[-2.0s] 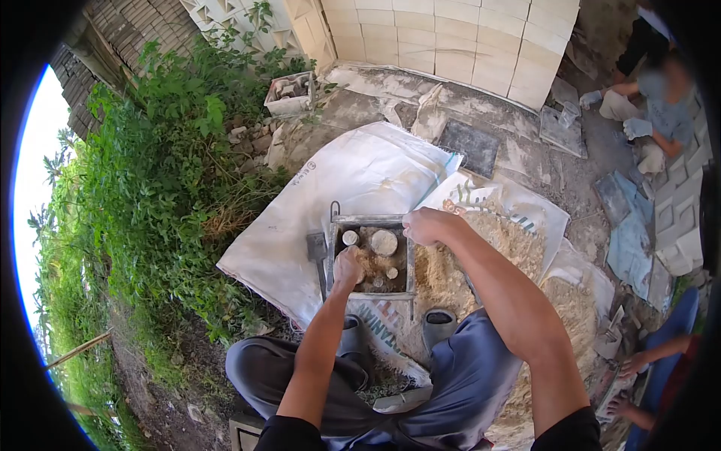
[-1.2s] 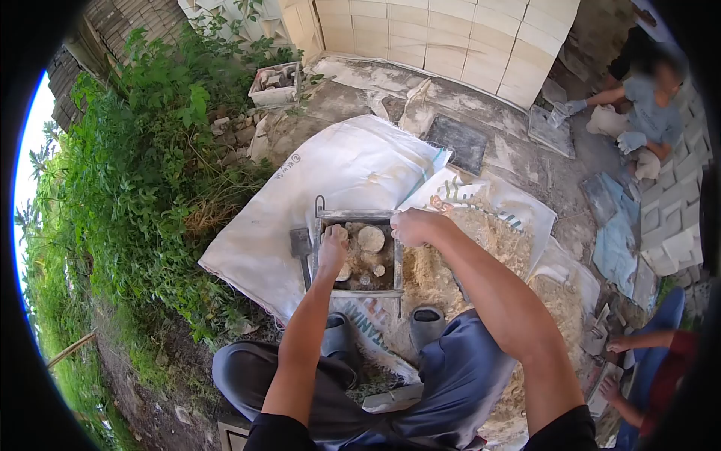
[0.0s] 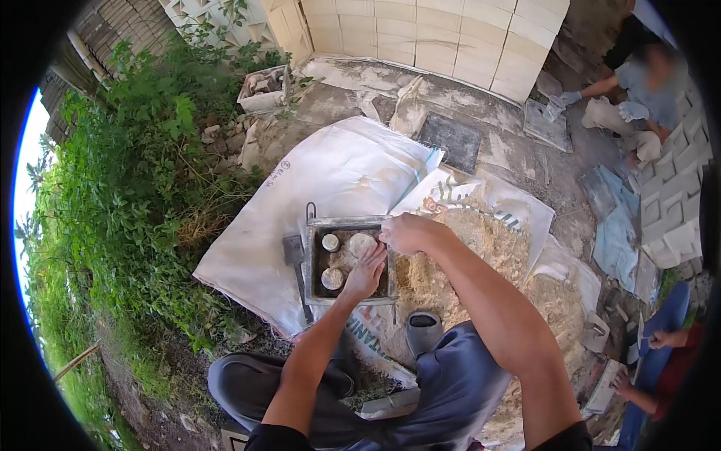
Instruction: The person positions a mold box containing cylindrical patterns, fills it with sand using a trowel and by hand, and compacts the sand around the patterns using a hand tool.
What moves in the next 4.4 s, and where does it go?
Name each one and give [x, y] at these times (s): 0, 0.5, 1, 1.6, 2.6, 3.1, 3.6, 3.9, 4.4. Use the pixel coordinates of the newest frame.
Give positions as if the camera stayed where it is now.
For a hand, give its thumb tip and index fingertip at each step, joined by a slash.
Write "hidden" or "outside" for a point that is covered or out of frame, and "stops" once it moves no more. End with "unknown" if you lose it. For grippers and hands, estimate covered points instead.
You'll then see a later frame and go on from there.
metal trowel: [453, 286] [453, 286] [453, 286] [453, 286] [444, 262] [454, 270] [453, 264] [392, 257] [342, 248]
left hand: [380, 264]/[380, 249] [364, 271]/[357, 262] [339, 289]/[328, 268] [386, 268]/[384, 259] [426, 279]/[415, 262] [425, 261]/[417, 255] [428, 242]/[427, 235] [360, 243]/[356, 234] [306, 251]/[306, 244]
right hand: [382, 236]/[390, 237] [383, 243]/[395, 243] [385, 242]/[396, 241] [398, 234]/[407, 240] [449, 280]/[456, 267] [454, 287]/[460, 290] [459, 275]/[464, 282] [400, 271]/[411, 275] [354, 272]/[367, 267]

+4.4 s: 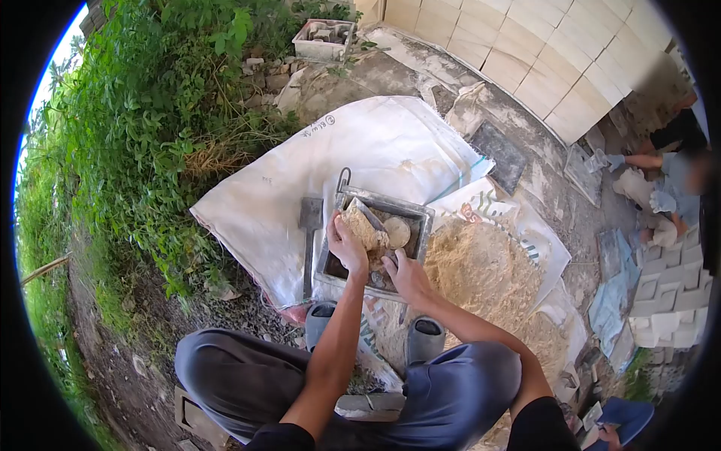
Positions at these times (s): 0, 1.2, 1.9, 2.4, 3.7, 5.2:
metal trowel: [377, 229] [465, 261] [461, 266] [459, 266] [480, 272] [468, 268]
left hand: [337, 221]/[337, 212] [366, 249]/[363, 231] [368, 228]/[377, 220] [366, 236]/[364, 216] [460, 239]/[455, 228] [359, 272]/[356, 252]
right hand: [384, 260]/[397, 257] [463, 278]/[472, 281] [460, 287]/[468, 270] [455, 291]/[466, 280] [475, 292]/[479, 286] [465, 291]/[473, 281]

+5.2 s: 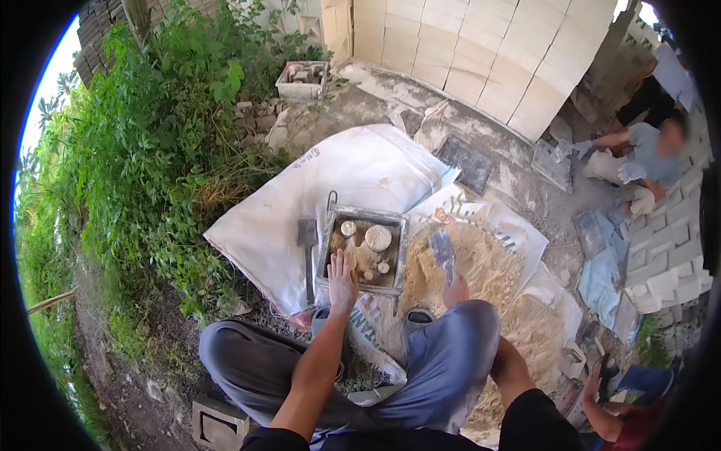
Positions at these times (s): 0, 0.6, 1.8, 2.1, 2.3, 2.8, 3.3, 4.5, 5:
metal trowel: [445, 259] [443, 275] stops
T-shaped metal tamper: [308, 251] [308, 251] [308, 252] [303, 252] [295, 248] [290, 240] [323, 234] [410, 227] [402, 230]
left hand: [352, 271]/[347, 255] [366, 270]/[354, 248] [314, 284]/[303, 278] [305, 281]/[300, 282] [293, 266]/[290, 274] [271, 244]/[266, 257] [290, 233]/[272, 245] [365, 282]/[363, 263] [367, 273]/[367, 263]
right hand: [446, 279]/[452, 270] [402, 200]/[402, 195] [394, 231]/[396, 230] [399, 227]/[406, 226] [388, 229]/[390, 225] [340, 255]/[329, 225] [345, 251]/[353, 245] [390, 209]/[397, 228] [382, 212]/[386, 233]

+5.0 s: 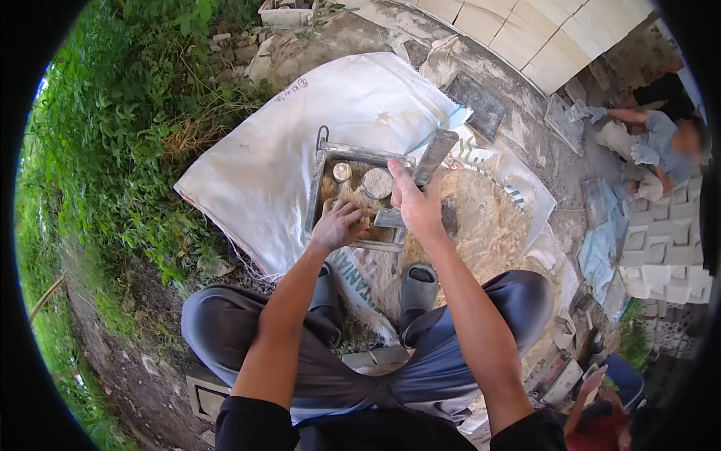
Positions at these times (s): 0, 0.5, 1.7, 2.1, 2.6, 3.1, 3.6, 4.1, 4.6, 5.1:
T-shaped metal tamper: [417, 186] [388, 211] [395, 227] [404, 226] [381, 226] [343, 224] [321, 224] [346, 229] [376, 228] [383, 233]
left hand: [365, 228]/[365, 216] [360, 222]/[360, 217] [363, 218]/[358, 213] [364, 218]/[360, 212] [346, 208]/[350, 203] [303, 198]/[306, 207] [299, 196]/[308, 201] [301, 195]/[304, 201] [325, 204]/[311, 209] [318, 219]/[311, 219]
right hand: [393, 162]/[397, 190] [381, 178]/[384, 210] [399, 201]/[397, 228] [406, 200]/[403, 227] [386, 201]/[384, 227] [344, 207]/[349, 233] [328, 204]/[331, 232] [353, 201]/[357, 235] [379, 196]/[384, 225] [384, 194]/[393, 225]

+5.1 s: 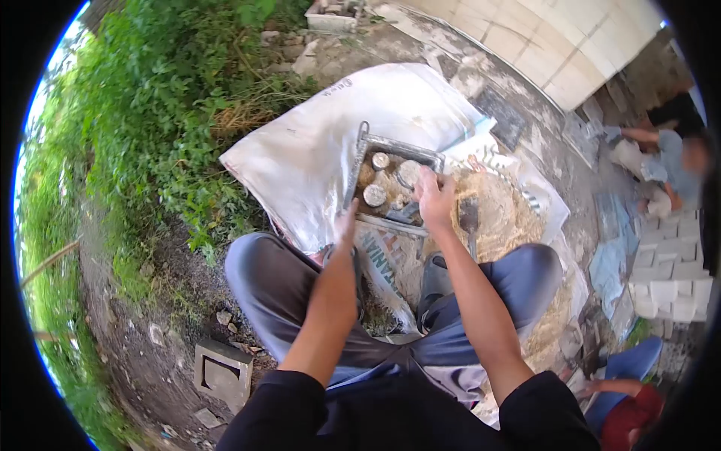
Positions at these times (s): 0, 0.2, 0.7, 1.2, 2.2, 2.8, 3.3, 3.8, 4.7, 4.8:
T-shaped metal tamper: [420, 201] [418, 200] [415, 200] [419, 199] [425, 197] [412, 189] [377, 181] [367, 172] [426, 198] [432, 191]
left hand: [357, 198]/[348, 201] [374, 201]/[355, 213] [366, 218]/[362, 222] [406, 249]/[389, 227] [349, 185]/[349, 196] [349, 181]/[350, 187] stops
right hand: [424, 168]/[429, 194] [423, 171]/[428, 195] [428, 159]/[428, 183] [426, 162]/[426, 181] [426, 178]/[432, 202] [414, 169]/[419, 193] [379, 166]/[384, 189] [364, 154]/[367, 178] [424, 175]/[425, 200] [432, 167]/[430, 194]

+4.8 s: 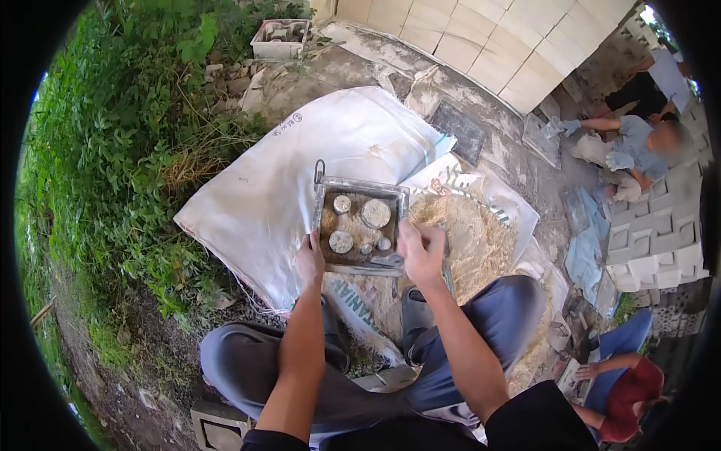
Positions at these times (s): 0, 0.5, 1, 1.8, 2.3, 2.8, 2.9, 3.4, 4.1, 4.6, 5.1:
T-shaped metal tamper: [407, 249] [394, 255] [354, 257] [351, 249] [399, 247] [368, 240] [355, 243] [342, 248] [463, 212] [429, 222] [422, 234]
left hand: [314, 229]/[315, 235] [313, 229]/[313, 235] [310, 230]/[312, 235] [308, 231]/[313, 237] [311, 230]/[316, 237] [307, 228]/[313, 234] [307, 232]/[313, 241] [310, 233]/[318, 238] [377, 250]/[366, 224] [368, 238]/[354, 225] [365, 237]/[352, 228]
right hand: [404, 223]/[404, 251] [386, 235]/[398, 260] [347, 237]/[357, 263] [347, 227]/[351, 252] [397, 219]/[402, 242] [362, 220]/[368, 247] [345, 226]/[353, 248] [329, 230]/[340, 251] [484, 171]/[475, 195] [449, 195]/[443, 217] [444, 218]/[431, 238]

